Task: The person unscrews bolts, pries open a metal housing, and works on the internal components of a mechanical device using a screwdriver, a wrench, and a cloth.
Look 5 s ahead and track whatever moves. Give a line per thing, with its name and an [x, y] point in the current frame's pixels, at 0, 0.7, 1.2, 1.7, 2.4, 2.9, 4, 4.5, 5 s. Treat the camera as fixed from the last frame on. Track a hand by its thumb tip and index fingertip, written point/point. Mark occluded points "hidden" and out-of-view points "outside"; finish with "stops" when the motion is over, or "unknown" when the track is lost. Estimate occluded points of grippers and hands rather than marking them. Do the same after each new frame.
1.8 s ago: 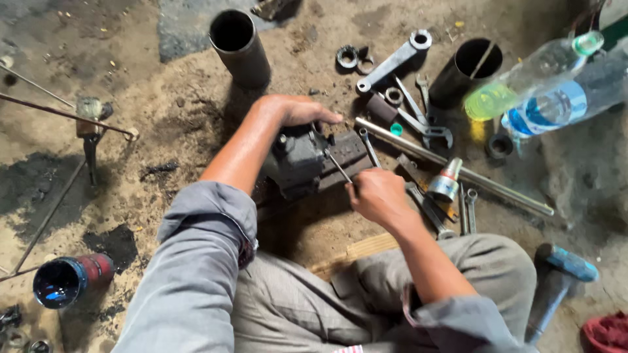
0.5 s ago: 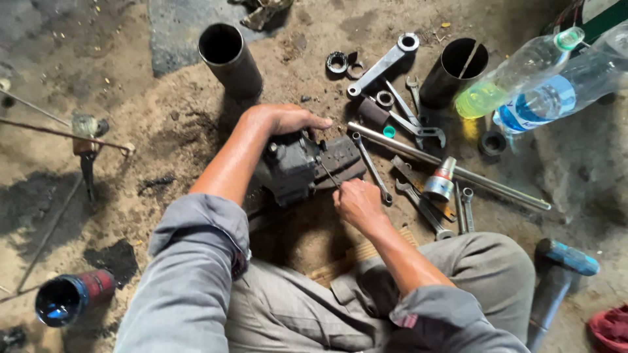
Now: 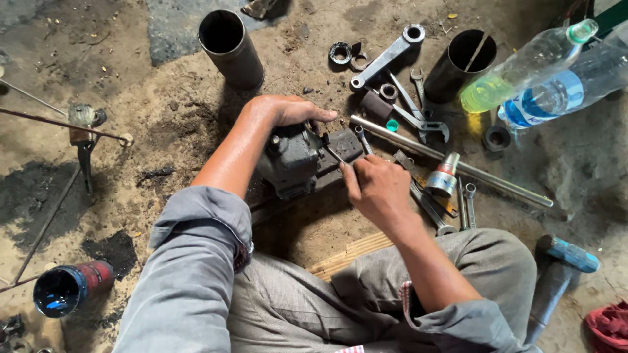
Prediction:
steel combination wrench: [342, 163] [337, 177] [339, 168] [340, 163] [344, 173] [337, 169] [348, 85] [302, 76] [333, 152]
gray metal gearbox housing with splined shaft: [289, 160] [290, 161] [289, 161] [287, 158] [292, 160] [290, 160] [285, 159] [278, 164] [280, 161]
left hand: [337, 118]/[321, 125] [335, 116]/[318, 115] [335, 115]/[322, 118] [336, 115]/[321, 118] [339, 114]/[324, 115] [338, 113]/[324, 118] [284, 125]/[282, 110] [285, 144]/[281, 118] [283, 137]/[281, 114]
right hand: [343, 167]/[357, 179] [340, 184]/[353, 192] [341, 176]/[352, 180] [342, 170]/[350, 174] [347, 185]/[359, 186] [338, 176]/[351, 174] [363, 55]/[355, 76] [294, 19]/[310, 45] [347, 191]/[332, 167]

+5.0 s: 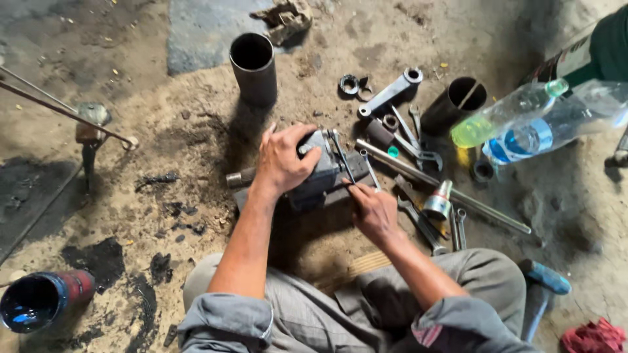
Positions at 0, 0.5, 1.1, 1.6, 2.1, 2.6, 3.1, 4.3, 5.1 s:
steel combination wrench: [347, 171] [382, 99] [333, 100] [355, 165] [345, 92] [334, 96] [390, 140] [395, 161] [348, 119]
right hand: [356, 208]/[346, 185] [417, 75]/[410, 81] [327, 58]/[316, 65] [357, 176]/[357, 175] [342, 68]/[332, 80] [325, 80]/[326, 89] [396, 131]/[382, 132] [402, 150]/[391, 150] [364, 161]/[361, 159]

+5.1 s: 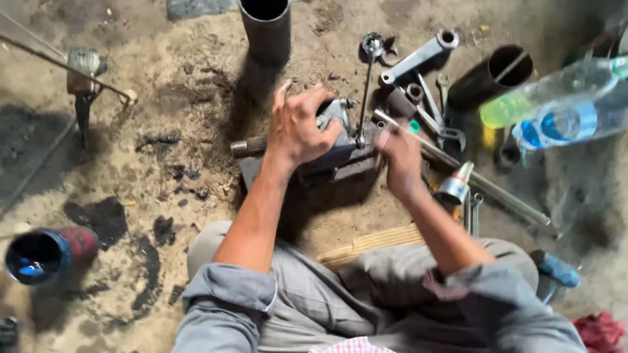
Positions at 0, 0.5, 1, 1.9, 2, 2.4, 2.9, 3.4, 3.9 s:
steel combination wrench: [367, 93] [358, 104] [397, 181] [386, 184] [405, 192] [409, 154] [410, 145] [373, 181] [401, 194]
gray metal gearbox housing with splined shaft: [319, 139] [314, 146] [317, 146] [322, 162] [321, 157] stops
left hand: [335, 120]/[332, 100] [335, 113]/[327, 102] [337, 105]/[330, 101] [357, 166]/[378, 130] [353, 171]/[379, 132] [344, 164]/[375, 143] [343, 164]/[375, 141] [345, 168]/[376, 144] [345, 169]/[385, 142]
right hand: [381, 142]/[377, 139] [371, 6]/[366, 36] [424, 195]/[420, 182] [391, 195]/[391, 203] [413, 188]/[420, 201] [418, 140]/[425, 152] [428, 125]/[430, 143] [372, 196]/[373, 198] [401, 211]/[410, 222]

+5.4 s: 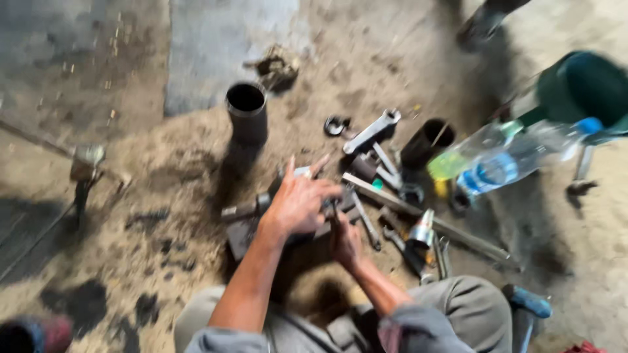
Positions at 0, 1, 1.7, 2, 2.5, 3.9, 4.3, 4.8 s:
steel combination wrench: [336, 220] [341, 219] [352, 214] [337, 213] [352, 211] [345, 200] [344, 205] [333, 216]
gray metal gearbox housing with splined shaft: [297, 204] [299, 203] [297, 203] [293, 203] [286, 204] stops
left hand: [318, 217]/[340, 194] [317, 211]/[343, 190] [313, 213]/[338, 190] [312, 211]/[336, 186] [307, 213]/[331, 190] [299, 210]/[328, 189] [300, 211]/[329, 190] [307, 213]/[332, 179]
right hand: [334, 224]/[332, 213] [340, 237]/[339, 227] [370, 234]/[364, 227] [337, 227]/[338, 204] [363, 224]/[356, 219] [356, 204]/[366, 212] [359, 223]/[357, 219] [332, 220]/[329, 209]

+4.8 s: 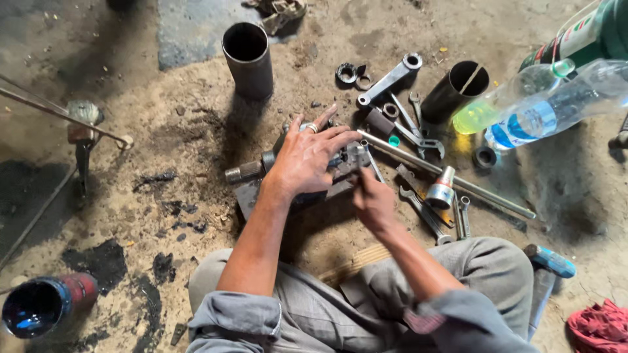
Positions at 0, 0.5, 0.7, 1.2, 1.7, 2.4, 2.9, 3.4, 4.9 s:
steel combination wrench: [359, 176] [442, 172] [384, 144] [357, 145] [380, 185] [338, 201] [347, 223] [363, 259] [354, 203]
gray metal gearbox housing with splined shaft: [303, 167] [305, 166] [301, 167] [300, 163] [301, 168] [302, 165] [306, 165] [317, 163] [316, 162]
left hand: [331, 173]/[359, 136] [332, 139]/[336, 118] [319, 128]/[314, 113] [312, 119]/[312, 110] [314, 122]/[311, 113] [315, 120]/[315, 118] [315, 121]/[316, 114] [320, 130]/[319, 123] [320, 129]/[319, 122]
right hand: [357, 180]/[355, 168] [406, 172]/[397, 176] [376, 130]/[374, 150] [354, 127]/[357, 152] [377, 182]/[369, 183] [341, 211]/[333, 199] [349, 243]/[348, 238] [322, 186]/[322, 199] [343, 199]/[334, 191]

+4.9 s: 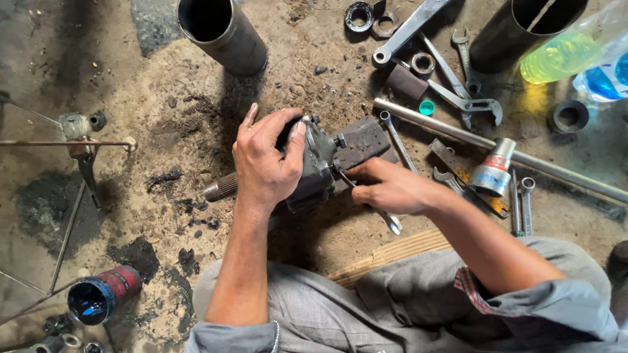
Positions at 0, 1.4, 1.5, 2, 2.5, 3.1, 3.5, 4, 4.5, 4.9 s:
steel combination wrench: [365, 198] [361, 199] [363, 208] [374, 205] [372, 193] [369, 198] [334, 210] [337, 199] [370, 190] [362, 179]
right hand: [352, 192]/[347, 176] [357, 203]/[349, 169] [356, 211]/[346, 167] [364, 202]/[364, 170] [357, 194]/[346, 166] [356, 192]/[347, 168] [334, 200]/[334, 182] [343, 175]/[353, 170] [352, 173]/[351, 171] [355, 184]/[348, 151]

